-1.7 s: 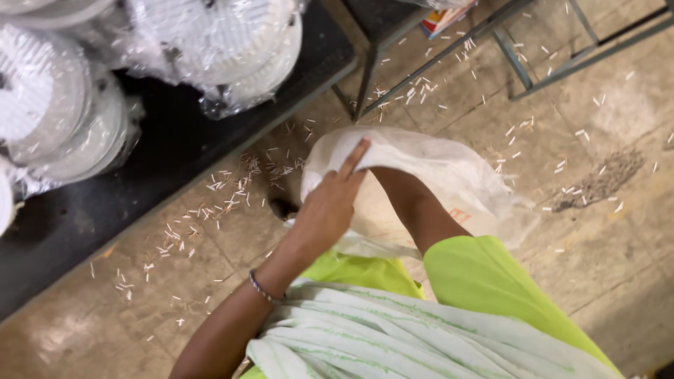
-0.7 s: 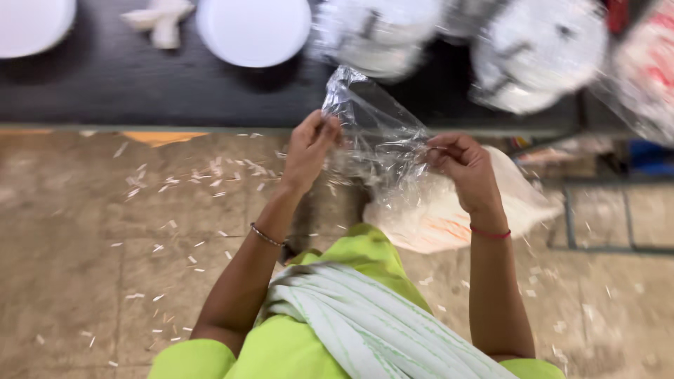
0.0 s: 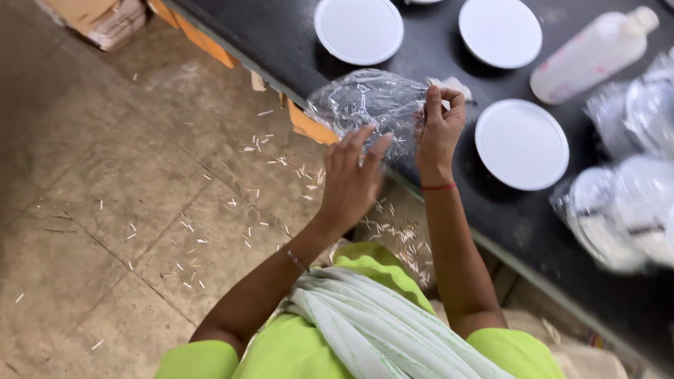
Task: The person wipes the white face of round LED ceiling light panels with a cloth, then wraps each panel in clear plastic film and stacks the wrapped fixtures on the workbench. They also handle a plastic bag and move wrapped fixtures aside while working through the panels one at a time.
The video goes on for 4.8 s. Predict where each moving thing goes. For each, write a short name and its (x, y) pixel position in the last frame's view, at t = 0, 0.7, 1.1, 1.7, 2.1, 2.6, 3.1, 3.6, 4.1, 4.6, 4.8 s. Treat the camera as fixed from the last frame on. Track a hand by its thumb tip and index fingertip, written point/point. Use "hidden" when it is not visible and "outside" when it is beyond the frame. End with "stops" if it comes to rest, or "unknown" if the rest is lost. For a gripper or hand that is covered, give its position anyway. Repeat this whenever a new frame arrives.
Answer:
clear plastic bag: (366, 107) outside outside outside outside outside outside outside outside outside outside
round white LED panel: (358, 26) (358, 26) (358, 26) (358, 26) (358, 26) (363, 32) (375, 52) (347, 54) (297, 69) (327, 46) (334, 42)
left hand: (378, 169)/(378, 134) outside outside outside (253, 7)/(253, 13) outside (293, 12)/outside (306, 55)/(338, 19) (302, 44)/(329, 11) (321, 45)/(341, 22) (318, 47)/(340, 27)
right hand: (436, 87)/(435, 96) (310, 1)/outside outside outside (280, 30)/(284, 12) (328, 62)/(345, 36) (426, 46)/(421, 42) (385, 76)/(383, 68) (348, 75)/(341, 69) (367, 71)/(364, 63) (367, 70)/(366, 62)

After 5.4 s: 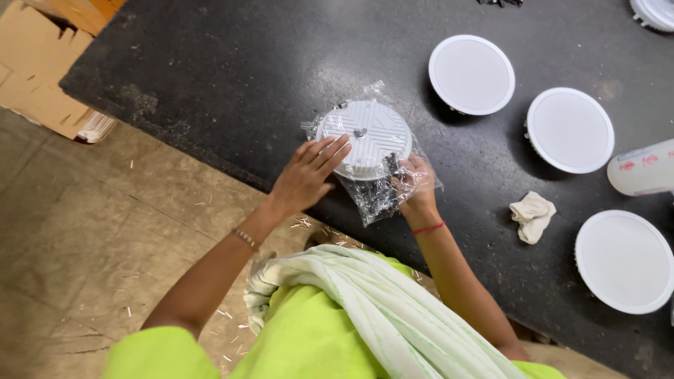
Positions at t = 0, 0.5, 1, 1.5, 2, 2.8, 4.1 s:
clear plastic bag: (371, 158) (443, 149) (464, 219) (470, 231) (469, 232) (451, 242) (463, 231)
round white LED panel: (363, 140) (416, 165) (448, 229) (451, 235) (459, 235) (448, 244) (464, 231)
left hand: (336, 184)/(351, 148) (402, 148)/(407, 123) (448, 190)/(450, 184) (469, 184)/(471, 174) (510, 257)/(505, 212) (468, 217)/(464, 206) (462, 212)/(467, 200)
right hand: (401, 159)/(396, 147) (555, 162)/(546, 145) (483, 203)/(467, 188) (472, 195)/(471, 171) (471, 203)/(463, 196) (476, 213)/(459, 212) (472, 220)/(476, 205)

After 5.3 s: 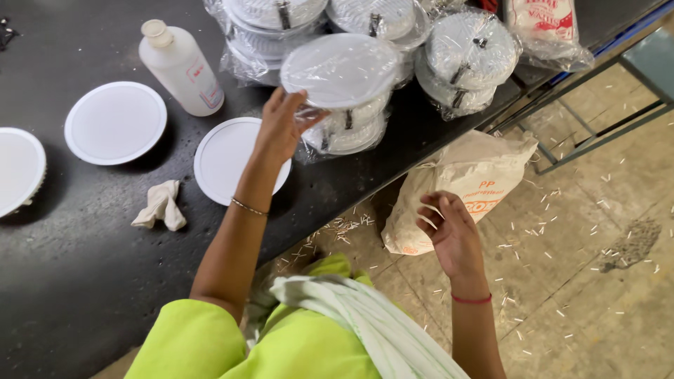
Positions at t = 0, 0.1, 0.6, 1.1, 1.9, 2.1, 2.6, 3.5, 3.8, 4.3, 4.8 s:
white woven sack with orange print: (458, 187) (458, 187) (462, 186) (454, 192) (468, 250) (475, 257) (513, 252) (457, 179) (443, 192) stops
clear plastic bag: hidden hidden hidden hidden hidden hidden hidden (503, 172) (461, 194) (352, 259) (157, 293)
left hand: (303, 91)/(309, 85) (299, 88)/(303, 81) (256, 95)/(238, 81) (474, 190)/(488, 184) (490, 225)/(513, 214) (520, 227)/(542, 213) (565, 198)/(576, 180) (486, 189)/(466, 155) (434, 194)/(433, 182) (367, 302)/(370, 260) (229, 340)/(203, 321)
right hand: (449, 201)/(439, 194) (455, 207)/(447, 201) (452, 189)/(454, 184) (468, 186)/(459, 171) (476, 246)/(477, 247) (482, 222)/(485, 224) (480, 194)/(483, 197) (510, 170)/(510, 172) (492, 172)/(490, 166) (364, 277)/(344, 262) (169, 319)/(131, 292)

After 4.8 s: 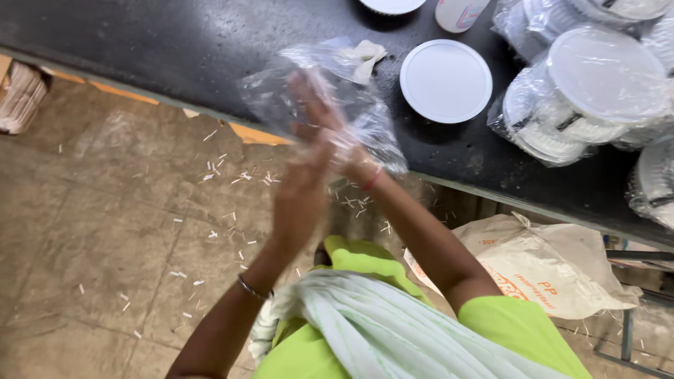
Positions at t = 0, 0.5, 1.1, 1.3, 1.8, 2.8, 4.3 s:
clear plastic bag: (321, 103) (306, 90) (283, 63) (274, 67) (261, 70) (268, 70) (393, 99)
round white LED panel: (445, 81) (445, 81) (445, 81) (446, 78) (386, 104) (304, 93) (375, 111)
left hand: (324, 181)/(331, 149) (303, 147)/(324, 104) (300, 84)/(308, 52) (299, 66)/(312, 38) (310, 82)/(325, 35) (323, 115)/(361, 76) (376, 78)/(380, 74)
right hand: (302, 129)/(307, 87) (318, 122)/(309, 85) (421, 131)/(423, 97) (434, 114)/(433, 96) (440, 81)/(427, 80) (352, 98)/(343, 100) (410, 80)/(398, 76)

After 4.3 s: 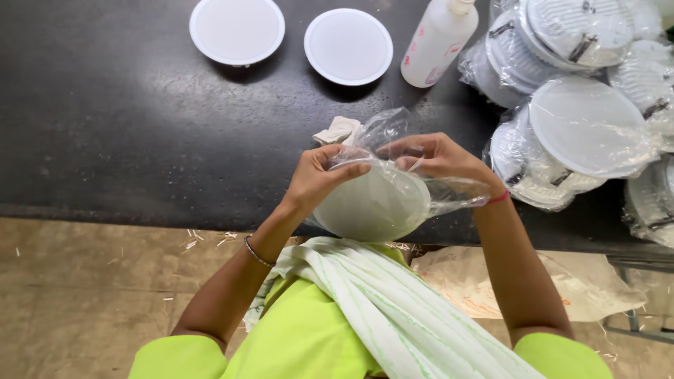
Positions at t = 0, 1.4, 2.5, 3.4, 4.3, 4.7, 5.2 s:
round white LED panel: (370, 202) (385, 185) (381, 194) (385, 187) (379, 192) (378, 193) (383, 192)
left hand: (364, 170)/(365, 159) (423, 218)/(432, 175) (370, 166)/(375, 159) (389, 158)/(381, 148) (376, 166)/(376, 162) (376, 168)/(376, 165) (382, 168)/(380, 165)
right hand: (399, 165)/(383, 156) (399, 157)/(388, 156) (404, 170)/(392, 169) (402, 159)/(395, 146) (412, 169)/(390, 165) (401, 174)/(388, 164) (418, 173)/(392, 169)

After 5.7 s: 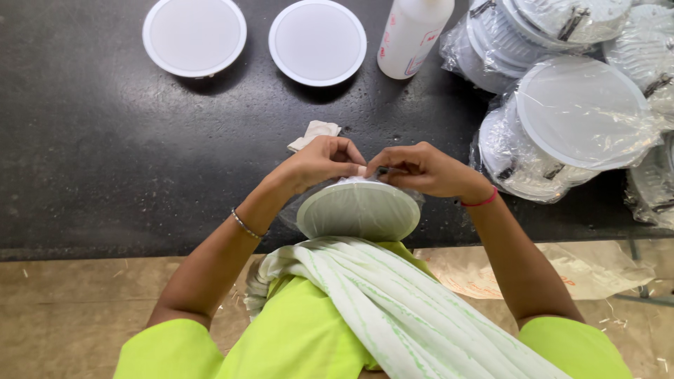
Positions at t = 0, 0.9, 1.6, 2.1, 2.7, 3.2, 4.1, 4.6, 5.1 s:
white woven sack with orange print: (548, 272) (548, 272) (548, 272) (548, 272) (596, 282) (617, 307) outside (593, 330) (628, 282)
clear plastic bag: (357, 207) (427, 137) (432, 116) stops
round white LED panel: (358, 211) (427, 135) (433, 115) stops
round white LED panel: (317, 42) (317, 42) (317, 42) (300, 63) (361, 128) hidden hidden hidden hidden
left hand: (361, 173)/(360, 168) (393, 79)/(393, 77) (316, 58)/(293, 29) (268, 88)/(249, 66) (387, 155)/(366, 138) (531, 285)/(542, 284) (649, 370)/outside (605, 295)/(664, 299) (595, 257)/(597, 220)
right hand: (390, 183)/(368, 175) (447, 171)/(451, 165) (442, 192)/(450, 181) (414, 258)/(411, 251) (509, 256)/(527, 246) (501, 289)/(494, 278) (542, 306)/(545, 309) (532, 273)/(532, 269) (671, 315)/outside

